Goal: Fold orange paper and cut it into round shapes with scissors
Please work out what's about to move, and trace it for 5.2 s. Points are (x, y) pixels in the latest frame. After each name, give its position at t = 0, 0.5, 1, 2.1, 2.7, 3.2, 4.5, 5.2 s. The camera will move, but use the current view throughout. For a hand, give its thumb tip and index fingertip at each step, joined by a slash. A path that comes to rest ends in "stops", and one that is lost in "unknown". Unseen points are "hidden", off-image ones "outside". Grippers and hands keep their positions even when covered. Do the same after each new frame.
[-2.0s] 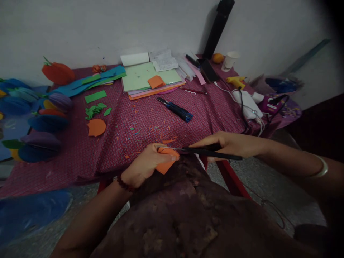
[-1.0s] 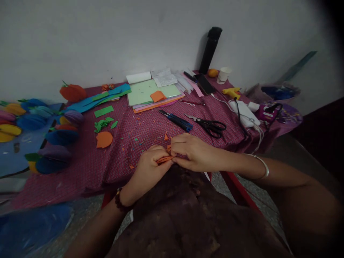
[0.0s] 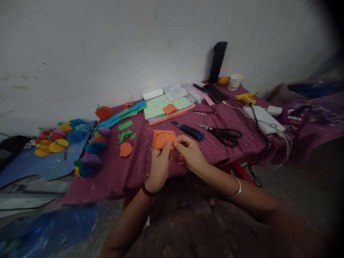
black scissors: (219, 133) (219, 133) (219, 133) (220, 125) (188, 169) (183, 167) (180, 168) (180, 169)
orange paper piece: (164, 140) (162, 143) (161, 148) (142, 156) (150, 152) stops
left hand: (171, 141)/(171, 145) (169, 146)/(166, 147) (169, 149)/(166, 146) (146, 156)/(141, 156) (156, 153)/(149, 151) (158, 153)/(151, 152) (157, 153)/(151, 153) (156, 152)/(147, 150)
right hand: (172, 143)/(177, 147) (171, 147)/(175, 150) (171, 150)/(174, 152) (223, 133)/(222, 123) (203, 190)/(173, 160) (190, 185)/(171, 161) (185, 185)/(171, 168) (184, 186)/(172, 165)

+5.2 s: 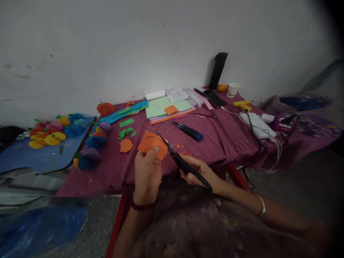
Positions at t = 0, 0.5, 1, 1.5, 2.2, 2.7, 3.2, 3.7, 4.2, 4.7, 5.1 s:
black scissors: (182, 163) (182, 164) (184, 166) (185, 166) (187, 166) (190, 165) (192, 164) (202, 162) (205, 163) (214, 137) (218, 139)
orange paper piece: (153, 145) (153, 145) (160, 150) (161, 151) (160, 152) (167, 156) (167, 155) (171, 154) (171, 153) (161, 147) (164, 147)
left hand: (160, 146)/(152, 143) (161, 147)/(153, 145) (167, 152)/(164, 149) (168, 153)/(163, 149) (168, 155)/(164, 150) (174, 159)/(172, 154) (174, 159)/(173, 153) (177, 158)/(179, 153) (176, 158)/(178, 149) (167, 151)/(165, 147) (171, 151)/(170, 146)
right hand: (186, 178)/(173, 160) (187, 177)/(175, 162) (192, 180)/(177, 164) (194, 180)/(180, 171) (195, 181)/(181, 170) (198, 180)/(182, 164) (200, 177)/(184, 163) (208, 177)/(190, 161) (210, 180)/(193, 159) (217, 143)/(215, 137) (178, 156)/(178, 154)

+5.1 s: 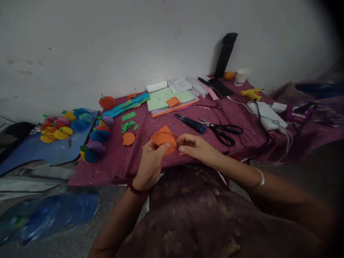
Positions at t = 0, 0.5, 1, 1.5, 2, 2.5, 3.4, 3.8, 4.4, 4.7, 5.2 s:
black scissors: (220, 130) (220, 130) (220, 130) (219, 129) (219, 129) (223, 129) (196, 155) (193, 153) (192, 154) stops
orange paper piece: (164, 140) (164, 137) (163, 137) (158, 137) (151, 134) (153, 135) (161, 141) (166, 146) (167, 147) (168, 149) (166, 151)
left hand: (171, 143)/(171, 139) (162, 137)/(159, 138) (161, 136)/(159, 139) (154, 134)/(150, 141) (147, 132)/(144, 135) (150, 132)/(146, 137) (158, 136)/(154, 141) (165, 139)/(160, 144) (167, 141)/(162, 144) stops
right hand: (178, 148)/(179, 146) (170, 142)/(176, 144) (168, 143)/(173, 145) (218, 137)/(214, 130) (223, 134)/(217, 125) (227, 135)/(224, 123) (206, 166)/(185, 153) (203, 163)/(183, 160) (202, 166)/(181, 156) (202, 166)/(181, 154) (201, 170)/(182, 153)

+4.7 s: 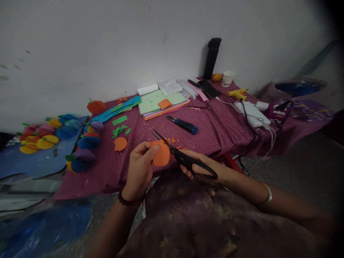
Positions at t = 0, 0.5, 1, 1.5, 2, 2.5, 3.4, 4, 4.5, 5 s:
black scissors: (183, 158) (183, 160) (184, 160) (184, 161) (186, 163) (187, 163) (194, 162) (197, 162) (203, 127) (207, 129)
orange paper piece: (160, 153) (158, 155) (159, 156) (158, 158) (158, 160) (162, 161) (162, 164) (161, 165) (163, 154) (162, 151)
left hand: (159, 146)/(155, 150) (159, 148)/(155, 150) (161, 149)/(154, 152) (160, 150)/(154, 152) (161, 152)/(155, 154) (166, 153)/(161, 155) (169, 156)/(165, 155) (168, 157)/(165, 155) (164, 149)/(162, 150) (162, 146)/(158, 150)
right hand: (194, 168)/(174, 157) (193, 172)/(175, 156) (191, 172)/(174, 156) (193, 174)/(176, 160) (193, 174)/(177, 161) (195, 174)/(178, 159) (196, 174)/(181, 158) (197, 174)/(182, 158) (208, 132)/(200, 123) (210, 132)/(206, 126)

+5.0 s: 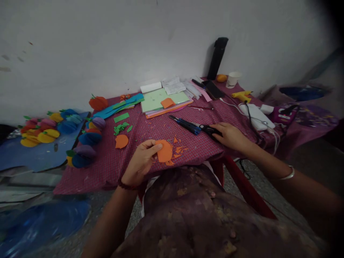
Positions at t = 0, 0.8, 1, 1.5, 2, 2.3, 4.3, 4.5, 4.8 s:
orange paper piece: (164, 150) (168, 147) (167, 145) (201, 148) (194, 152) (189, 155) hidden (178, 141) (178, 143)
round orange paper cutout: hidden hidden hidden hidden hidden hidden outside outside (62, 155)
left hand: (165, 145)/(161, 149) (168, 145)/(165, 144) (169, 150)/(168, 135) (199, 151)/(206, 136) unknown
right hand: (213, 133)/(209, 128) (168, 155)/(171, 154) (171, 153)/(168, 153) (204, 147)/(199, 150) (190, 176)/(187, 147) (189, 170)/(187, 149) unknown

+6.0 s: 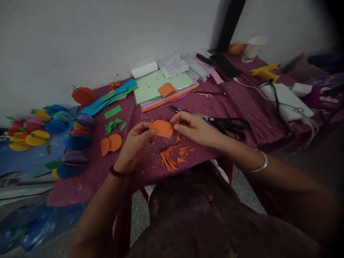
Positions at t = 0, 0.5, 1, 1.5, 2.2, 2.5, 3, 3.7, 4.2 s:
orange paper piece: (161, 129) (161, 136) (161, 136) (161, 136) (161, 136) (161, 136) (161, 136) (161, 136) (153, 135)
orange paper scraps: (173, 156) (173, 156) (183, 153) (178, 156) (166, 134) (180, 139) (178, 133) (177, 144) (163, 145)
left hand: (157, 131)/(152, 129) (160, 162)/(173, 145) (181, 158)/(187, 159) (176, 165)/(187, 158) (163, 141)/(163, 142) (183, 144)/(178, 144) (183, 132)/(176, 133) (155, 139)/(156, 135) (157, 140)/(160, 131)
right hand: (175, 128)/(172, 126) (195, 160)/(183, 143) (194, 159)/(184, 141) (194, 157)/(184, 141) (193, 155)/(185, 143) (194, 152)/(188, 142) (196, 148)/(192, 143) (195, 147)/(190, 142) (164, 155)/(165, 139)

